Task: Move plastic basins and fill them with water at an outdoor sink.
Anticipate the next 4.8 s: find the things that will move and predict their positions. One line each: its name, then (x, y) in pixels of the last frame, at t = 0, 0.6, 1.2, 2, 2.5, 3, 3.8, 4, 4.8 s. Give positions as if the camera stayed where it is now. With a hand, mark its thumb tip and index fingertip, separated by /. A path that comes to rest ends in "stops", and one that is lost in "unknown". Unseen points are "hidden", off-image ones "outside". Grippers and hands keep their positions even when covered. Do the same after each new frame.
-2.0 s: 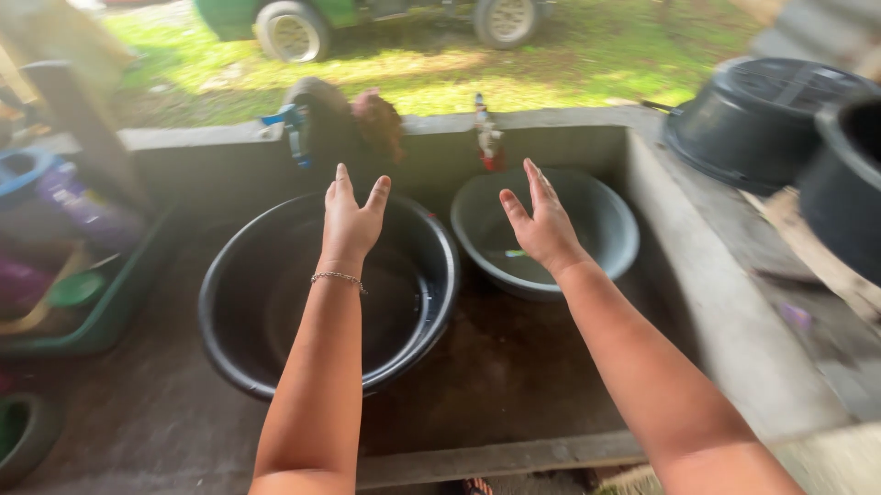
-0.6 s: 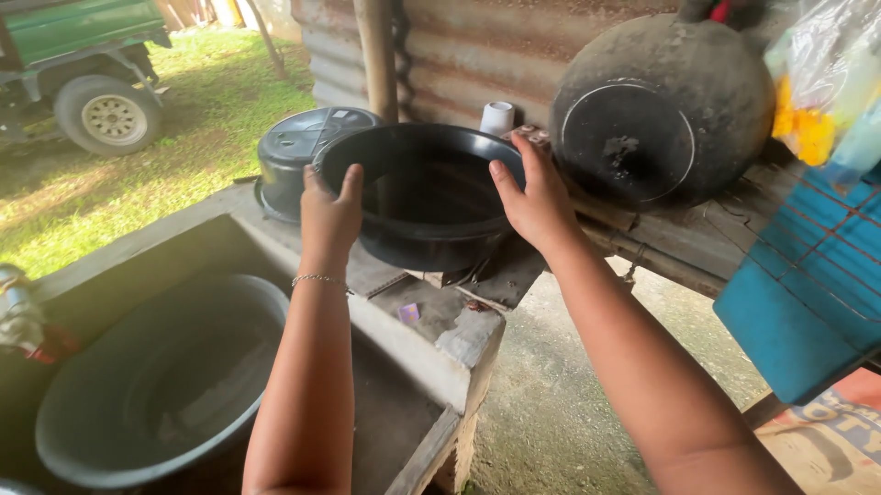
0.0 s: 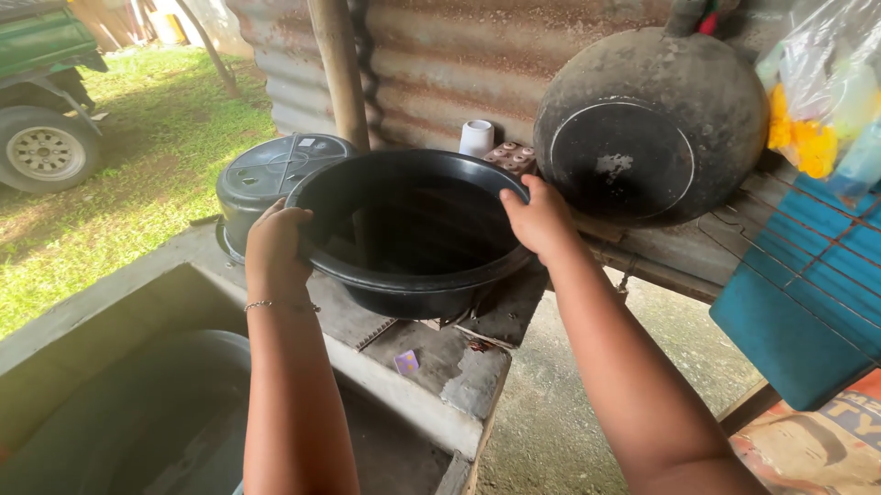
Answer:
small black plastic basin: (416, 231) (387, 252) (347, 385) outside outside hidden hidden hidden hidden
left hand: (303, 208)/(291, 190) (278, 240)/(258, 206) (219, 372)/(207, 334) (563, 357)/(578, 303) outside unknown
right hand: (503, 188)/(525, 173) (494, 215)/(494, 213) (472, 334)/(479, 321) outside unknown

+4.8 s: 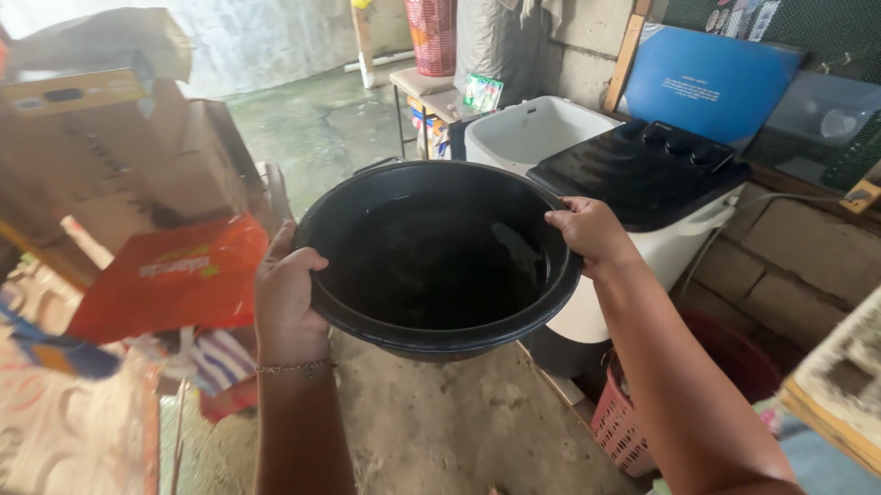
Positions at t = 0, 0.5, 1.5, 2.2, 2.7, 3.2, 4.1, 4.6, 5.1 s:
small black plastic basin: (438, 258) (471, 183) (491, 112) (512, 92) (519, 86) (515, 92) (511, 107) (514, 110) (519, 110)
left hand: (319, 259)/(299, 213) (384, 171)/(368, 146) (432, 89)/(427, 75) (463, 75)/(463, 61) (474, 66)/(477, 53) (476, 66)/(480, 53) (485, 70)/(491, 56) (493, 70)/(501, 56) (500, 66)/(509, 51)
right hand: (548, 213)/(539, 207) (563, 155)/(556, 151) (563, 101)/(565, 102) (577, 85)/(582, 84) (579, 83)/(586, 82) (569, 100)/(577, 102) (553, 131)/(554, 136) (553, 140)/(554, 146) (553, 144)/(553, 150)

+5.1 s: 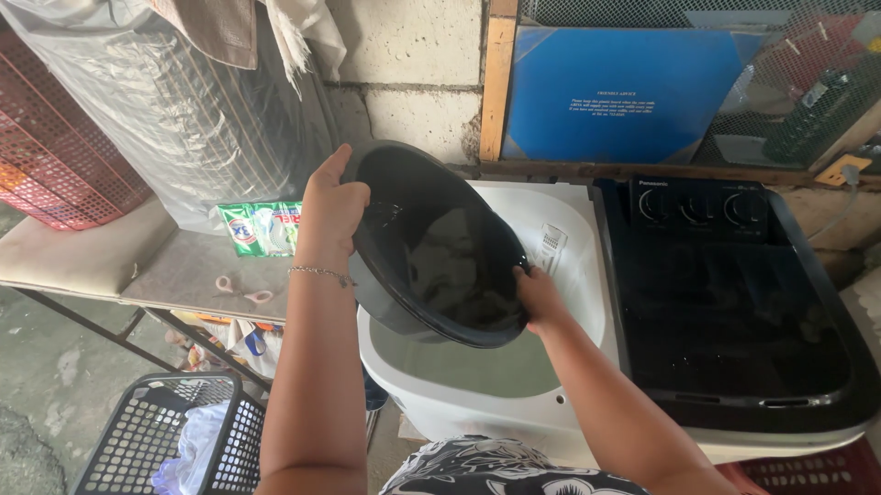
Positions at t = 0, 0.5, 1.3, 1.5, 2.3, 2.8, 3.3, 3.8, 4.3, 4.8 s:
small black plastic basin: (435, 247) (436, 240) (451, 235) (451, 235) (447, 248) (436, 236) (481, 199) (594, 206) (844, 304) outside
left hand: (361, 199)/(345, 146) (386, 174)/(378, 122) (441, 157)/(447, 104) (457, 155)/(464, 102) (468, 167)/(480, 116) (374, 175)/(361, 129) (383, 169)/(372, 128) (493, 161)/(493, 116) (722, 216)/(731, 158) outside
right hand: (516, 265)/(508, 266) (507, 272)/(504, 270) (485, 284)/(485, 292) (471, 288)/(470, 298) (457, 300)/(450, 307) (506, 274)/(504, 282) (593, 200)/(601, 192) (747, 228)/(747, 219) outside outside

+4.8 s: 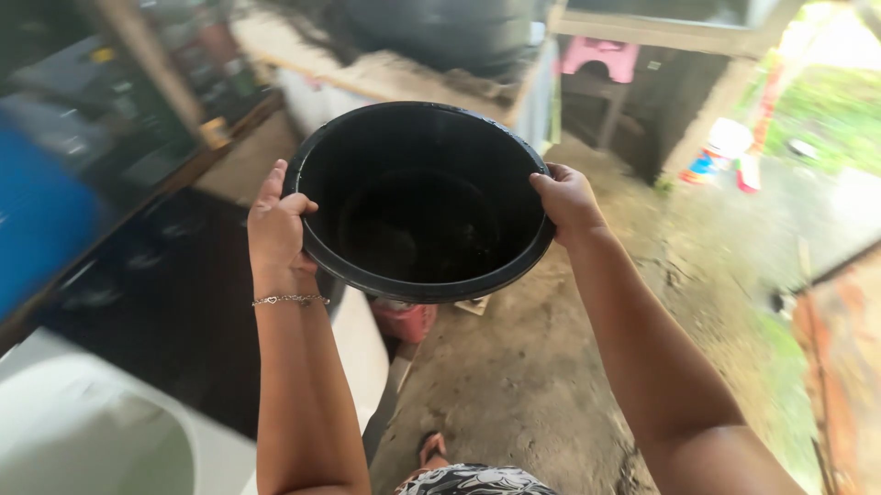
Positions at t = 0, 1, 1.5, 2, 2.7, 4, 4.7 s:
small black plastic basin: (420, 202) (648, 99) (736, 50) (765, 18) outside outside outside
left hand: (308, 201)/(286, 156) (566, 62)/(565, 26) (664, 19)/outside outside outside outside outside
right hand: (532, 172)/(526, 167) (770, 112)/(766, 112) (851, 53)/(843, 54) (869, 20)/(860, 25) outside outside outside

